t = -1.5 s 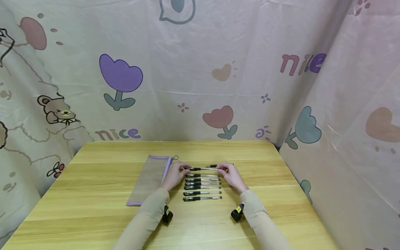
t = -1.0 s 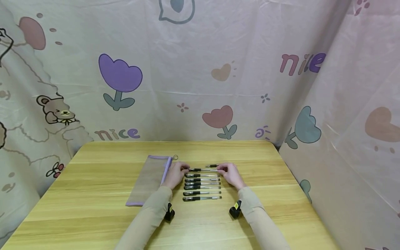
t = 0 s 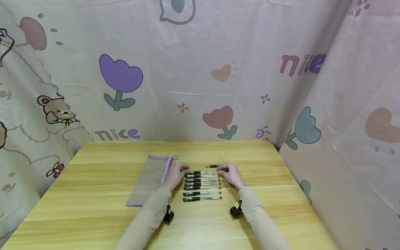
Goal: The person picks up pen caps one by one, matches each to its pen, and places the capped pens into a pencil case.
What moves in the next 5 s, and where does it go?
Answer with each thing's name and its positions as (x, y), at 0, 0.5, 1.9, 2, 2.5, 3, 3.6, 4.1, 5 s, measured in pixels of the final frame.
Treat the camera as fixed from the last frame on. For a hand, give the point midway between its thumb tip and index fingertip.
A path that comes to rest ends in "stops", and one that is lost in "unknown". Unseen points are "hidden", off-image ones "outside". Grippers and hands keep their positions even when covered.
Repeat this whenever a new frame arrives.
left hand: (185, 170) (179, 170) (175, 174) (175, 174) (175, 175) (175, 175) (176, 176) (176, 179) (175, 174)
right hand: (214, 172) (220, 165) (218, 165) (218, 165) (219, 167) (219, 168) (219, 168) (218, 169) (216, 169)

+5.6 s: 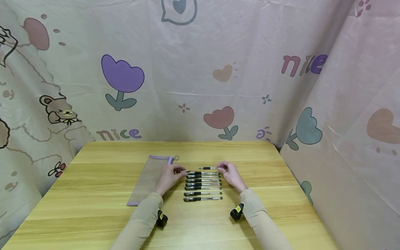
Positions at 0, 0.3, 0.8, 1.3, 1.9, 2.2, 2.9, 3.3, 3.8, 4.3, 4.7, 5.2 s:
black gel pen: (215, 168) (213, 168) (210, 168) (209, 168) (207, 169) (206, 169) (205, 171) (205, 171) (205, 170) stops
clear and black pen cap: (185, 172) (185, 171) (188, 170) (189, 171) (191, 171) (191, 171) (191, 171) (191, 171) stops
left hand: (182, 173) (183, 172) (185, 173) (186, 173) (187, 173) (188, 173) (188, 174) (187, 173) (188, 173) (190, 170) (188, 170) (185, 168)
right hand: (214, 170) (212, 169) (209, 169) (208, 169) (206, 170) (205, 170) (205, 173) (205, 173) (205, 172) (206, 170) (210, 169) (211, 168)

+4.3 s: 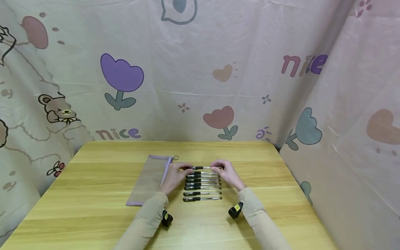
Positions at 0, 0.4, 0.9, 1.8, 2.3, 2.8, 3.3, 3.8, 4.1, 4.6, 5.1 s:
right hand: (206, 170) (209, 169) (210, 168) (210, 168) (209, 169) (210, 169) (213, 168) (214, 169) (213, 171) (213, 173) (214, 175)

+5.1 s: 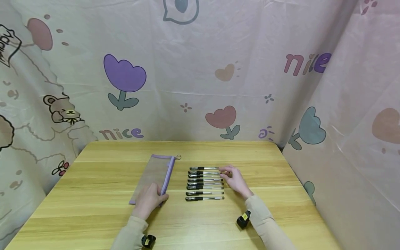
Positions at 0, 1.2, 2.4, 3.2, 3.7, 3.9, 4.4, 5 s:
black gel pen: (205, 199) (205, 199) (205, 198) (205, 199) (205, 196) (205, 194) (205, 190) (204, 185)
right hand: (216, 175) (211, 199) (206, 202) (205, 203) (205, 201) (204, 200) (204, 198) (201, 195)

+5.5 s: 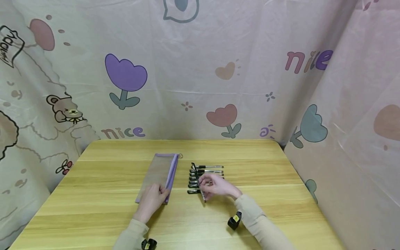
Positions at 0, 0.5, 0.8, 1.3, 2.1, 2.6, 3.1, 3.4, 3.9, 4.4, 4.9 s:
black gel pen: (199, 183) (191, 178) (185, 178) (179, 178) (173, 178) (170, 178) (166, 177) stops
right hand: (195, 189) (186, 184) (180, 182) (172, 183) (168, 182) (166, 183) (170, 180) (181, 183) (203, 187) (210, 191) (209, 195)

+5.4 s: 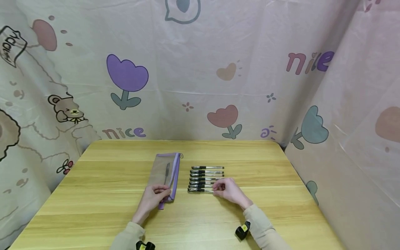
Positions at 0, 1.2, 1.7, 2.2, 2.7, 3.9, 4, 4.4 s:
black gel pen: (206, 190) (207, 183) (203, 177) (200, 176) (195, 176) (179, 176) (177, 176) (173, 177)
right hand: (209, 194) (207, 189) (201, 183) (195, 181) (190, 180) (173, 178) (172, 178) (167, 180)

